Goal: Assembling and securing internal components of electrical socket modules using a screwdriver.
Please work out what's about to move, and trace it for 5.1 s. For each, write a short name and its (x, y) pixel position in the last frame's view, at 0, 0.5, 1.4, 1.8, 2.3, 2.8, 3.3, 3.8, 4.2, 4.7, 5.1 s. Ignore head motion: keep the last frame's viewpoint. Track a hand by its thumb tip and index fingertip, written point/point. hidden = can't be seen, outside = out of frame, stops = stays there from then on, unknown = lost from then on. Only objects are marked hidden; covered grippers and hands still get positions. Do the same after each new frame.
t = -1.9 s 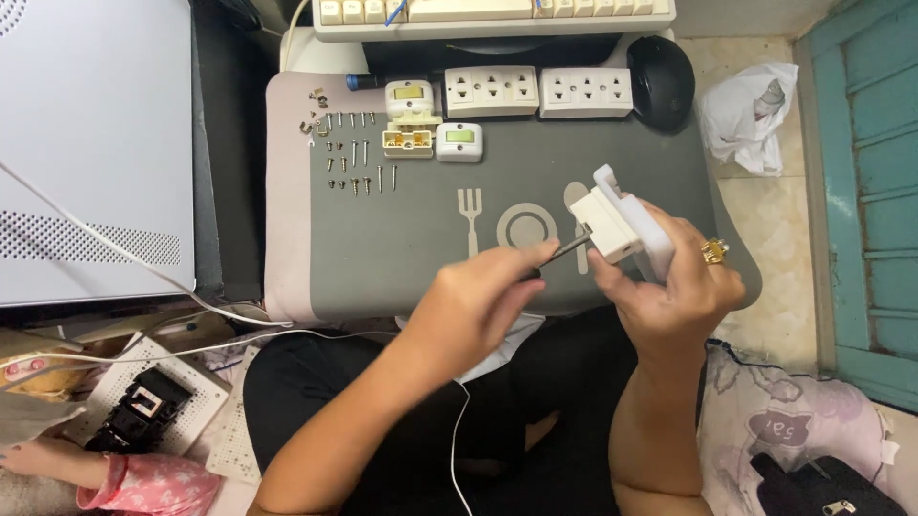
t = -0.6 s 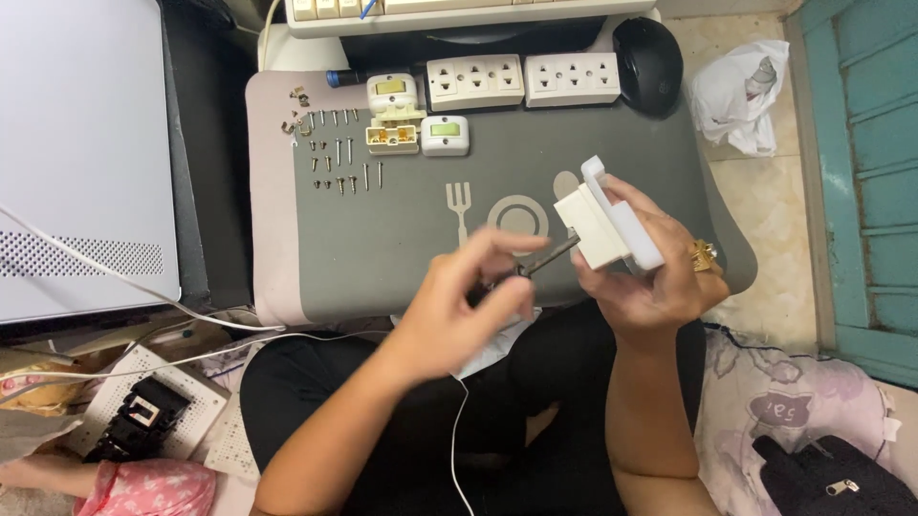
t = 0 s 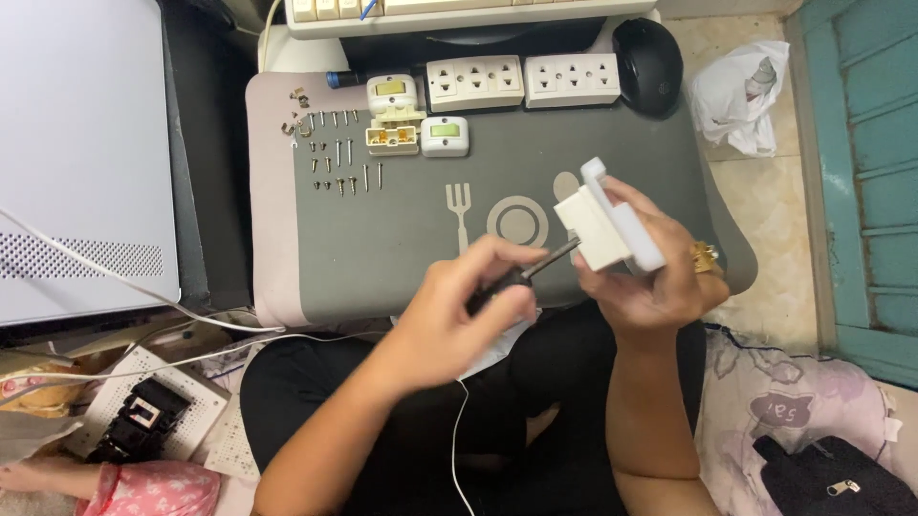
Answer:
black screwdriver: (519, 277) (533, 263) (508, 282) (506, 282) (525, 267) (525, 267) (503, 282) (507, 275) (509, 274) (532, 258) (509, 274)
white perforated panel with fuse base: (617, 219) (611, 221) (594, 226) (600, 223) (606, 217) (605, 220) (589, 224) (593, 221) (604, 219) (617, 217) (603, 219)
left hand: (522, 298)/(543, 262) (522, 293)/(538, 248) (503, 287)/(542, 263) (519, 300)/(539, 246) (519, 284)/(541, 235) (514, 290)/(542, 240) (517, 299)/(541, 266) (501, 282)/(517, 276) (518, 295)/(527, 254) (508, 283)/(537, 235) (516, 293)/(544, 258)
right hand: (568, 247)/(628, 214) (563, 251)/(619, 216) (547, 248)/(600, 213) (555, 245)/(610, 209) (558, 238)/(615, 202) (562, 240)/(614, 204) (542, 246)/(593, 211) (547, 244)/(600, 211) (561, 237)/(617, 202) (574, 232)/(629, 194) (557, 245)/(617, 201)

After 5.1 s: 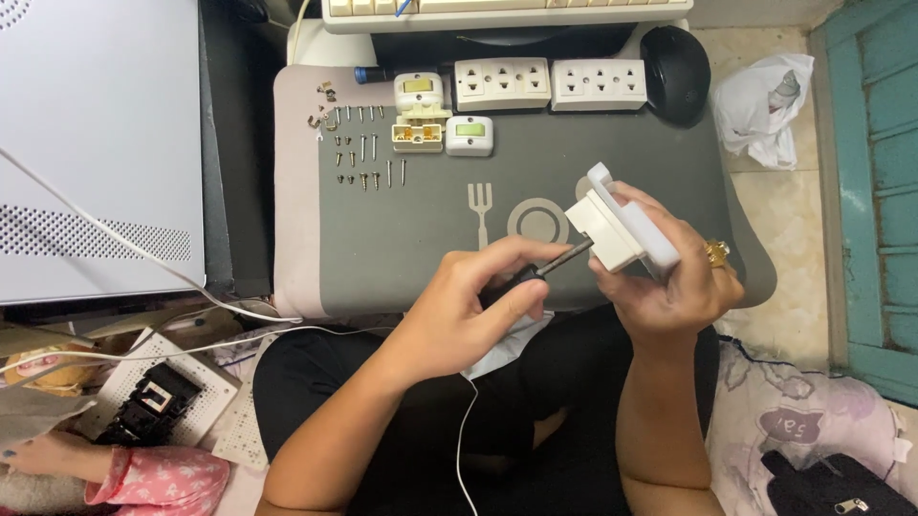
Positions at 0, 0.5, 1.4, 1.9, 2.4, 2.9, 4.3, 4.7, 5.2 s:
black screwdriver: (532, 274) (537, 271) (553, 260) (546, 262) (543, 264) (525, 265) (528, 271) (539, 261) (536, 258)
left hand: (539, 292)/(567, 258) (548, 290)/(566, 242) (537, 276)/(559, 236) (541, 279)/(557, 236) (539, 285)/(560, 235) (535, 282)/(552, 248) stops
right hand: (580, 247)/(643, 204) (590, 237)/(650, 199) (600, 237)/(657, 201) (589, 237)/(647, 198) (590, 234)/(645, 199) (582, 240)/(632, 203) stops

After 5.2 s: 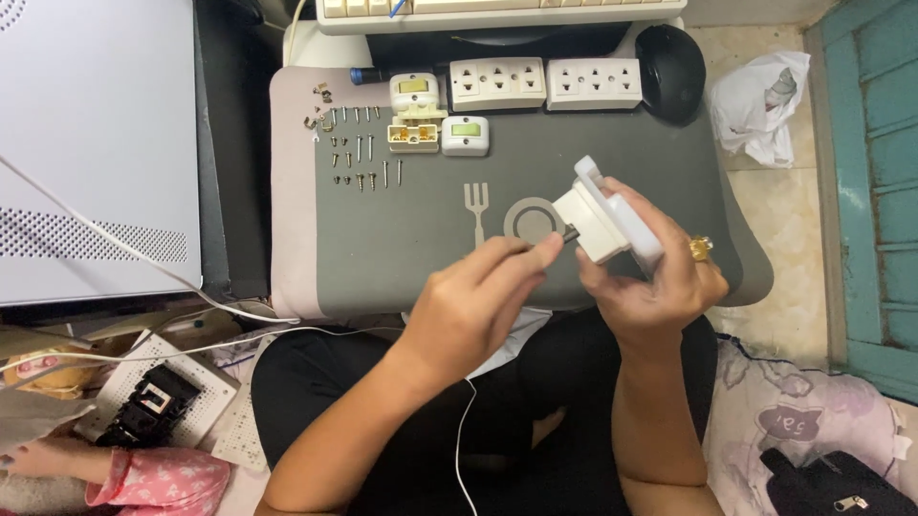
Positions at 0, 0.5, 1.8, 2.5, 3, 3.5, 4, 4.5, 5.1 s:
black screwdriver: (534, 254) (525, 265) (513, 264) (531, 273) (528, 269) (529, 268) (520, 269) stops
left hand: (532, 278)/(553, 240) (533, 283)/(549, 247) (537, 278)/(555, 249) (521, 268)/(538, 259) (515, 275)/(546, 252) (539, 286)/(554, 243) (536, 282)/(548, 243) (532, 283)/(553, 249) (530, 280)/(542, 245)
right hand: (579, 230)/(633, 195) (581, 232)/(634, 195) (569, 234)/(619, 193) (575, 236)/(624, 193) (577, 236)/(632, 191) (582, 238)/(640, 194) (563, 247)/(625, 200) (564, 249)/(622, 200) (557, 244)/(615, 195)

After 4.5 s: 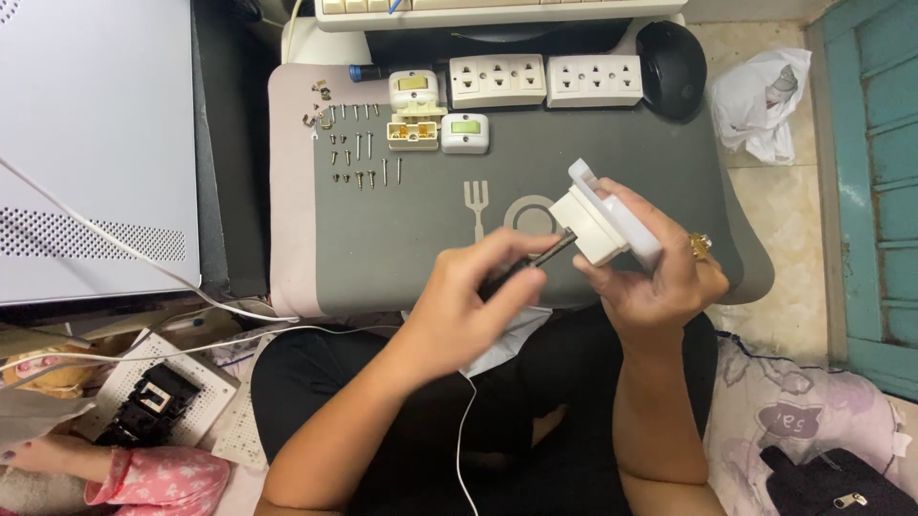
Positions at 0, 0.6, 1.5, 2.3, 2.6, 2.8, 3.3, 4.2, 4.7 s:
black screwdriver: (522, 267) (517, 265) (493, 209) hidden hidden hidden (473, 230) stops
white perforated panel with fuse base: (611, 216) (603, 215) (602, 247) (522, 275) (529, 282) (532, 285) (594, 251) (591, 249) (584, 247)
left hand: (533, 282)/(554, 248) (531, 279)/(544, 243) (476, 236)/(502, 195) (495, 219)/(503, 196) (497, 219)/(502, 199) (498, 219)/(504, 200) (395, 149)/(402, 138) (403, 116)/(393, 114) (403, 115)/(404, 111)
right hand: (565, 247)/(624, 199) (558, 243)/(617, 193) (681, 202)/(652, 173) (540, 213)/(521, 196) (541, 210)/(522, 196) (542, 210)/(524, 199) (652, 160)/(615, 176) (594, 190)/(623, 150) (547, 242)/(600, 151)

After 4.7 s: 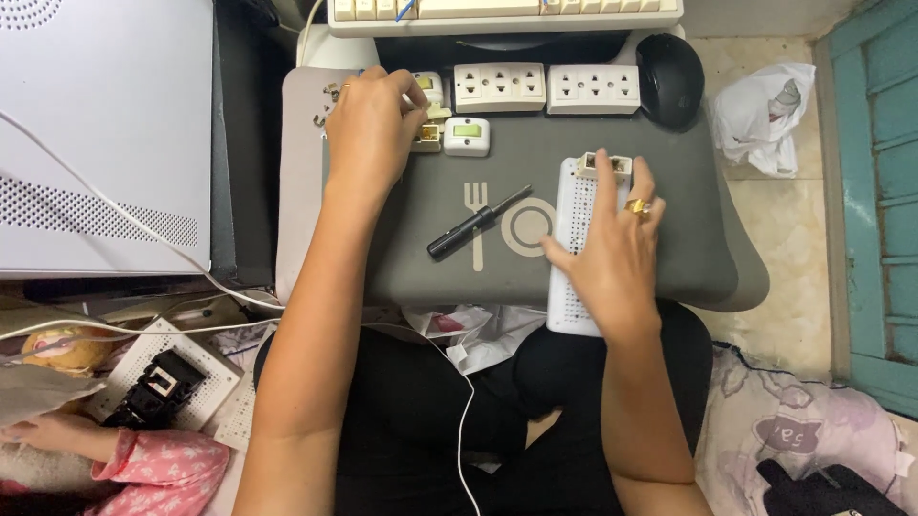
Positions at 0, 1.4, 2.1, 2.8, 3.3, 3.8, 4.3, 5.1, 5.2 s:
white perforated panel with fuse base: (585, 247) (633, 213) stops
cream plastic fuse cover: (433, 110) (424, 102) (503, 181) (518, 189) (518, 189) (518, 190) (513, 195) (521, 200) (520, 203)
small curved metal contact clip: (318, 120) (318, 120) (318, 120) (315, 130) (313, 136) hidden hidden (480, 205) (479, 205)
left hand: (414, 114)/(415, 110) (407, 120)/(408, 102) (499, 207)/(495, 174) (318, 148)/(318, 112) (323, 146)/(321, 134) (319, 137)/(313, 139) (472, 195)/(474, 185) (491, 210)/(486, 197) (489, 207)/(484, 197)
right hand: (549, 241)/(604, 153) (542, 207)/(542, 170) (510, 194)/(519, 190) (519, 192)/(527, 154) (517, 192)/(523, 157) (519, 191)/(525, 155) (515, 203)/(525, 166) (513, 211)/(529, 185) (508, 212)/(524, 187)

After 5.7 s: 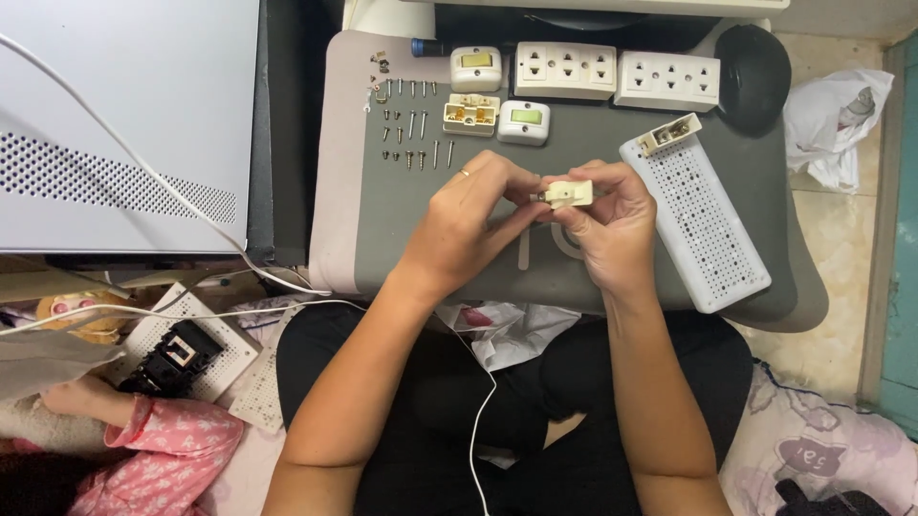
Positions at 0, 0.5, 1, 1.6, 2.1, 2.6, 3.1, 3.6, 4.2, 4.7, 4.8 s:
cream plastic fuse cover: (569, 193) (572, 188) (573, 185) (565, 185) (566, 184) (564, 185) (561, 189) (551, 202) (552, 263) (572, 282) (576, 281)
small curved metal contact clip: (539, 198) (544, 193) (546, 193) (552, 189) (553, 189) (551, 190) (550, 198) (546, 215) (552, 279) (586, 296) (589, 297)
small curved metal contact clip: (382, 93) (382, 93) (382, 93) (382, 93) (382, 93) (376, 98) (368, 96) (585, 150) hidden hidden hidden
left hand: (543, 196)/(536, 188) (546, 191)/(542, 180) (549, 194)/(538, 181) (406, 123)/(407, 89) (358, 121)/(359, 105) (360, 121)/(376, 95) (363, 108)/(361, 100) (508, 162)/(524, 156) (599, 139)/(618, 111) (640, 122)/(660, 112) (642, 115)/(637, 118)
right hand: (554, 205)/(574, 175) (561, 199)/(578, 170) (564, 197)/(577, 168) (569, 195)/(575, 163) (571, 197)/(574, 163) (568, 198)/(573, 163) (569, 199)/(563, 164) (565, 206)/(541, 169) (564, 267)/(534, 236) (592, 285)/(547, 250) (599, 283)/(553, 247)

